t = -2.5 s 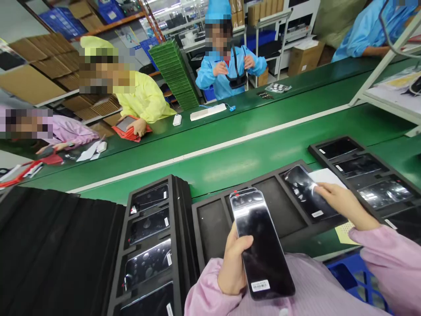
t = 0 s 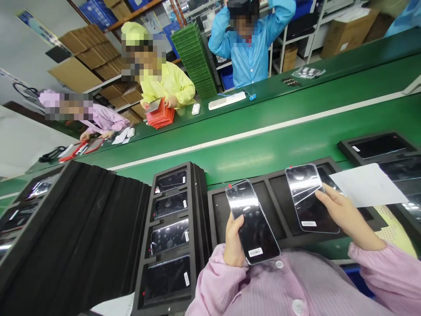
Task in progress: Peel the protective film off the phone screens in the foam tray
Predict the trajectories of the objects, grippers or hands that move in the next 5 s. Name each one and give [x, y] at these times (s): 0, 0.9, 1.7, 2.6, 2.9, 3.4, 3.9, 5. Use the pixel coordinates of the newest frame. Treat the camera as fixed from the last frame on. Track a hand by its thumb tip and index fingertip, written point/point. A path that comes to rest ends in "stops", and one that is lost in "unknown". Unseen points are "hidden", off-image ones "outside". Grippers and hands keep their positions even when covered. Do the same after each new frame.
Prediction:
blue smartphone: [311, 199] [294, 203] stops
blue smartphone: [253, 222] [280, 243] [273, 218] [263, 212] stops
blue smartphone: hidden hidden hidden [269, 245] [262, 246] [260, 231] [222, 223] [233, 218]
black foam tray of phones: [391, 167] [391, 167] [391, 167] [391, 167] [391, 167] hidden hidden outside
left hand: [246, 215]/[245, 205] [278, 241]/[275, 222] [248, 214]/[252, 207] [271, 250]/[269, 234] [263, 247]/[263, 229] [247, 221]/[253, 217] [215, 218]/[210, 203] [227, 222]/[225, 215]

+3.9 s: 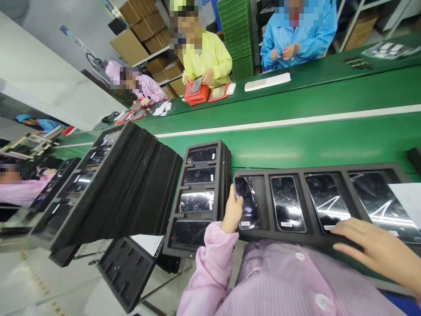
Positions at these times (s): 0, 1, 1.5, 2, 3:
blue smartphone: [383, 204] [383, 204] [384, 204] [386, 210] [374, 209]
blue smartphone: [247, 203] [257, 201] [254, 198] [256, 202] [252, 200]
left hand: [242, 196]/[237, 182] [251, 203]/[249, 197] [259, 210]/[253, 190] [254, 201]/[249, 188] [284, 206]/[284, 192]
right hand: [336, 241]/[331, 232] outside [357, 203]/[361, 192] [397, 201]/[389, 193] [339, 205]/[332, 197]

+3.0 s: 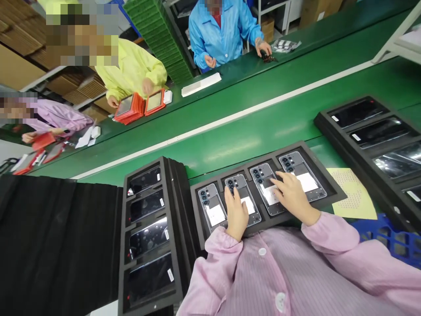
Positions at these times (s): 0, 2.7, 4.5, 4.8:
blue smartphone: [302, 175] [302, 175] [275, 192] hidden
blue smartphone: [212, 208] [212, 208] [243, 203] [247, 199]
left hand: [239, 202]/[236, 188] [242, 210]/[241, 204] [230, 192]/[230, 194] [239, 189]/[236, 191]
right hand: [276, 184]/[271, 178] [320, 185]/[319, 183] [273, 178]/[278, 183] unknown

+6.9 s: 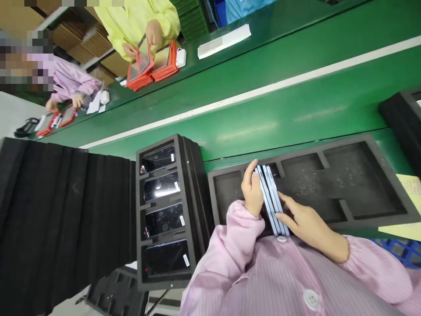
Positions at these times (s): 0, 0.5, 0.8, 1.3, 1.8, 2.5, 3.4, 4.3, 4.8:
stack of blue smartphones: [270, 200] [269, 202] [269, 203] [269, 202] [273, 196] [283, 233] [284, 243] [286, 239] [272, 207]
left hand: [255, 170]/[257, 162] [260, 162]/[266, 164] [256, 164]/[264, 163] [265, 178]/[267, 166] [277, 185]/[269, 160] [287, 254]/[271, 218] [279, 242]/[271, 227] [281, 239]/[272, 222] [275, 204]/[279, 207]
right hand: [277, 209]/[272, 192] [283, 203]/[269, 194] [285, 203]/[269, 195] [287, 203]/[270, 194] [280, 222]/[270, 228] [286, 261]/[285, 230] [289, 268]/[287, 242] [285, 259]/[288, 238] [290, 246]/[295, 236]

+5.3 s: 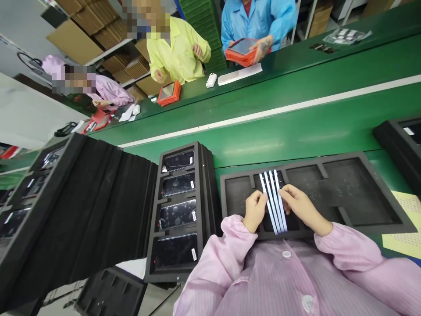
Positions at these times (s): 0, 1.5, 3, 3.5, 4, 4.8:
stack of blue smartphones: [273, 202] [276, 202] [323, 261] [316, 253] [308, 232] [303, 253]
left hand: [263, 193]/[261, 204] [270, 179]/[265, 195] [315, 267]/[312, 226] [312, 278]/[308, 240] [282, 207]/[287, 195] [274, 208]/[296, 212]
right hand: [276, 191]/[282, 199] [268, 179]/[283, 189] [310, 192]/[294, 186] outside/[327, 280] [314, 211]/[313, 212] [284, 200]/[300, 211]

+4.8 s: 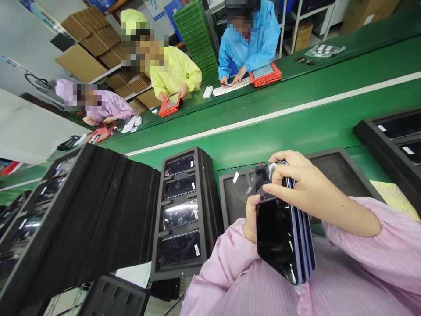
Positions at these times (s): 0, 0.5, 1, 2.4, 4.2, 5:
stack of blue smartphones: [284, 224] [276, 208] [280, 218] [288, 211] [272, 202] [300, 225]
left hand: [262, 193]/[281, 195] [259, 192]/[269, 192] [274, 207]/[272, 195] [267, 187]/[279, 182] [257, 186]/[261, 187] [299, 228]/[295, 197]
right hand: [267, 182]/[280, 191] [280, 195]/[283, 196] [346, 168]/[350, 170] [288, 180]/[291, 186] [277, 190]/[283, 194] [298, 166]/[290, 168]

